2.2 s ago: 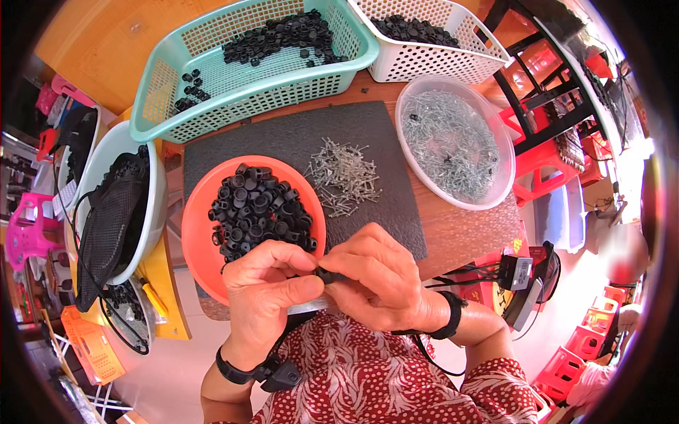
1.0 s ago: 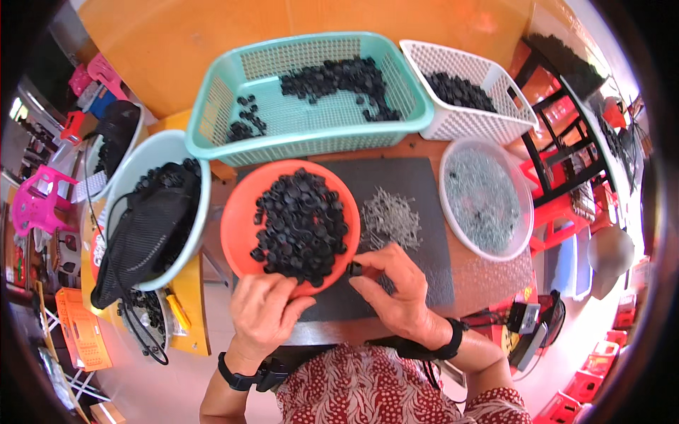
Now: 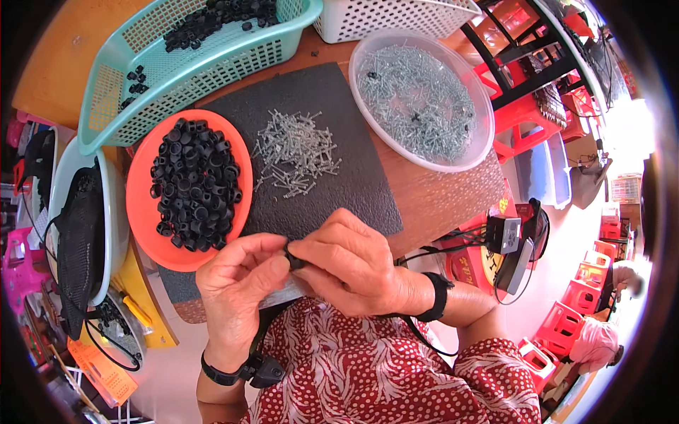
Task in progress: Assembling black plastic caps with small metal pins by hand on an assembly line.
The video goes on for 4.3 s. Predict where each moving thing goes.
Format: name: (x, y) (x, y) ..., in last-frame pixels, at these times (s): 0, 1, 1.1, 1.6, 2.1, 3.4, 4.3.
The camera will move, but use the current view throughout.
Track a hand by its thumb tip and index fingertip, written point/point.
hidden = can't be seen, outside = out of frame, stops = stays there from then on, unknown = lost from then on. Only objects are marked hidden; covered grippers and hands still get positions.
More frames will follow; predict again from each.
black plastic cap assembly: (294, 260) (283, 274) (288, 269) (292, 264) (297, 262) (306, 276) (308, 262)
left hand: (280, 257)/(279, 243) (276, 284)/(265, 268) (280, 278)/(269, 262) (280, 267)/(270, 255) (277, 253)/(279, 245) (292, 278)/(304, 271) (283, 267)/(298, 265)
right hand: (311, 266)/(302, 247) (295, 286)/(291, 267) (301, 282)/(296, 256) (301, 280)/(305, 255) (309, 275)/(314, 254) (314, 293)/(308, 248) (316, 278)/(302, 250)

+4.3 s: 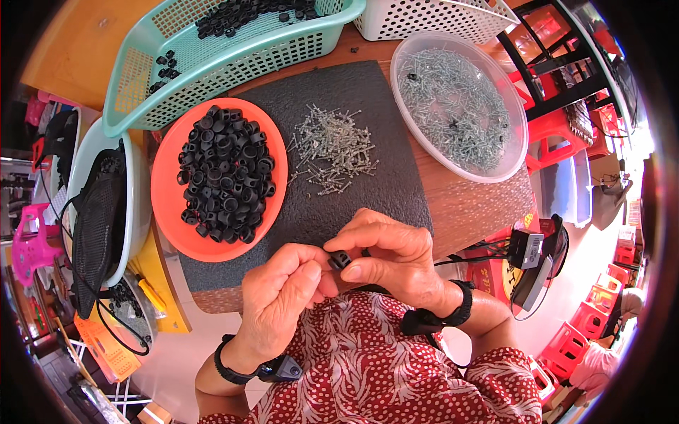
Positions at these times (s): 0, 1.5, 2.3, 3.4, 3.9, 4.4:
black plastic cap assembly: (339, 260) (327, 246) (326, 248) hidden hidden hidden
left hand: (315, 263)/(328, 262) (326, 266)/(318, 234) (311, 266)/(305, 246) (182, 230)/(174, 217) (189, 232)/(185, 222) (197, 227)/(190, 214)
right hand: (346, 277)/(334, 247) (348, 228)/(325, 258) (339, 225)/(328, 262) (469, 63)/(461, 60) (466, 138)/(460, 132) (462, 157)/(454, 153)

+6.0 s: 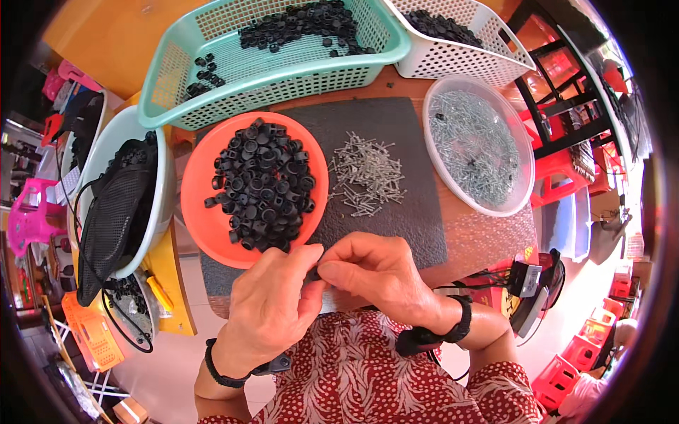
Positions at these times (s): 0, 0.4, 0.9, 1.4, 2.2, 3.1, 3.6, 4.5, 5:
small black plastic cap: (315, 272) (335, 276) (345, 279) (349, 279) (348, 276) (342, 274) (343, 273) (345, 270) (336, 275)
left hand: (312, 279)/(318, 250) (346, 289)/(329, 264) (357, 292)/(340, 273) (361, 287)/(344, 271) (357, 286)/(341, 268) (344, 288)/(336, 259) unknown
right hand: (329, 271)/(325, 268) (348, 264)/(340, 275) (403, 236)/(407, 227) (398, 214)/(407, 212) (397, 231)/(391, 213) (359, 279)/(363, 267) (358, 280)/(358, 268) (363, 274)/(364, 263) (347, 279)/(348, 268)

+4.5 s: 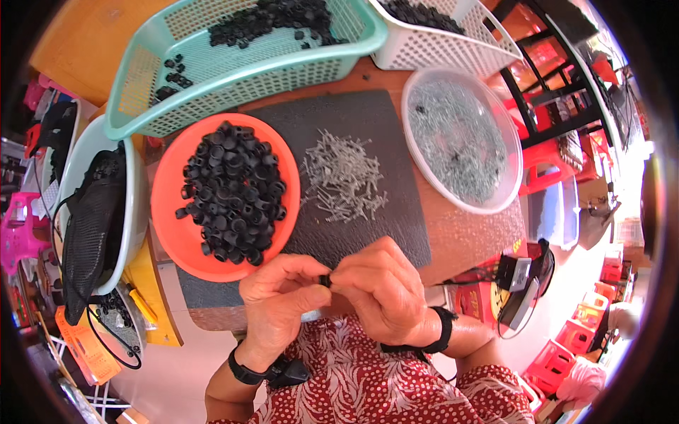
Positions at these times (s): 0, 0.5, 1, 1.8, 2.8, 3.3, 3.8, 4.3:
small black plastic cap: (325, 280) (316, 285) (298, 289) (283, 317) (282, 286) (294, 286) (292, 283) (311, 284)
small metal pin: hidden hidden (309, 289) (292, 319) (292, 286) (305, 286) (303, 282) (323, 281)
round black plastic cap: hidden hidden hidden (268, 258) (305, 281) (318, 280) (316, 281) (338, 272)
left hand: (330, 294)/(322, 268) (318, 295)/(311, 274) (299, 297)/(292, 279) (286, 331)/(281, 307) (284, 300)/(273, 274) (296, 301)/(287, 275) (291, 296)/(286, 270) (313, 298)/(299, 272)
right hand: (343, 283)/(343, 274) (327, 289)/(327, 280) (321, 228)/(312, 207) (296, 272)/(277, 252) (319, 293)/(312, 271) (327, 294)/(322, 264) (326, 294)/(317, 267) (350, 270)/(327, 268)

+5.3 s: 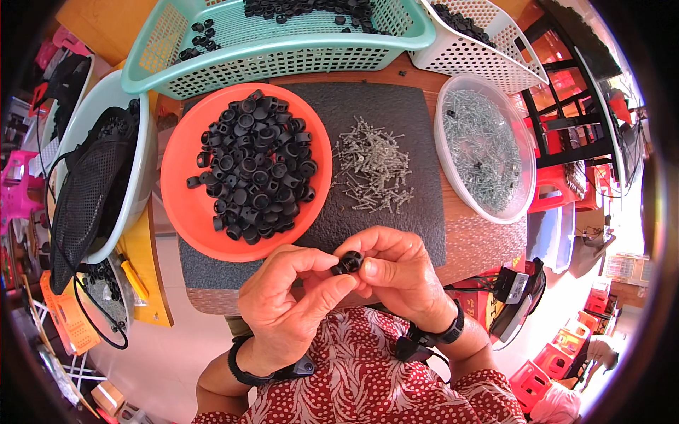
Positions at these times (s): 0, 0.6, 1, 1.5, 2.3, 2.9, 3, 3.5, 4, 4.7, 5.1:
left hand: (346, 280)/(327, 263) (347, 278)/(326, 263) (349, 281)/(327, 262) (351, 284)/(328, 245) (353, 287)/(332, 266) (352, 285)/(332, 265) (353, 284)/(332, 266) (354, 283)/(333, 264) (353, 282)/(333, 265) (351, 285)/(326, 257) (356, 287)/(331, 260)

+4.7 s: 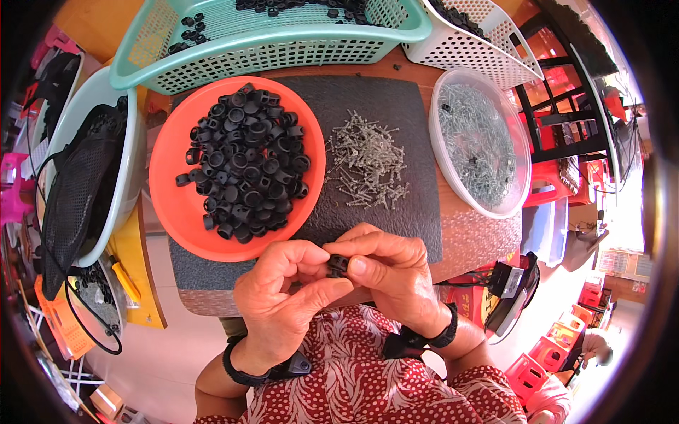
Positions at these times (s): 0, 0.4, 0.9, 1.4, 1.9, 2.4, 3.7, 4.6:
round black plastic cap: (338, 264) (343, 266) (342, 263) (344, 263) (343, 263) (338, 266) (341, 279) (340, 273)
left hand: (347, 283)/(321, 255) (352, 285)/(325, 258) (354, 285)/(320, 249) (349, 282)/(333, 246) (350, 280)/(334, 248) (352, 279)/(330, 248) (357, 303)/(330, 265) (355, 294)/(328, 258)
right hand: (350, 266)/(333, 247) (353, 269)/(338, 250) (352, 263)/(341, 247) (352, 264)/(350, 254) (351, 262)/(346, 254) (348, 264)/(344, 254) (348, 277)/(347, 269) (351, 272)/(348, 263)

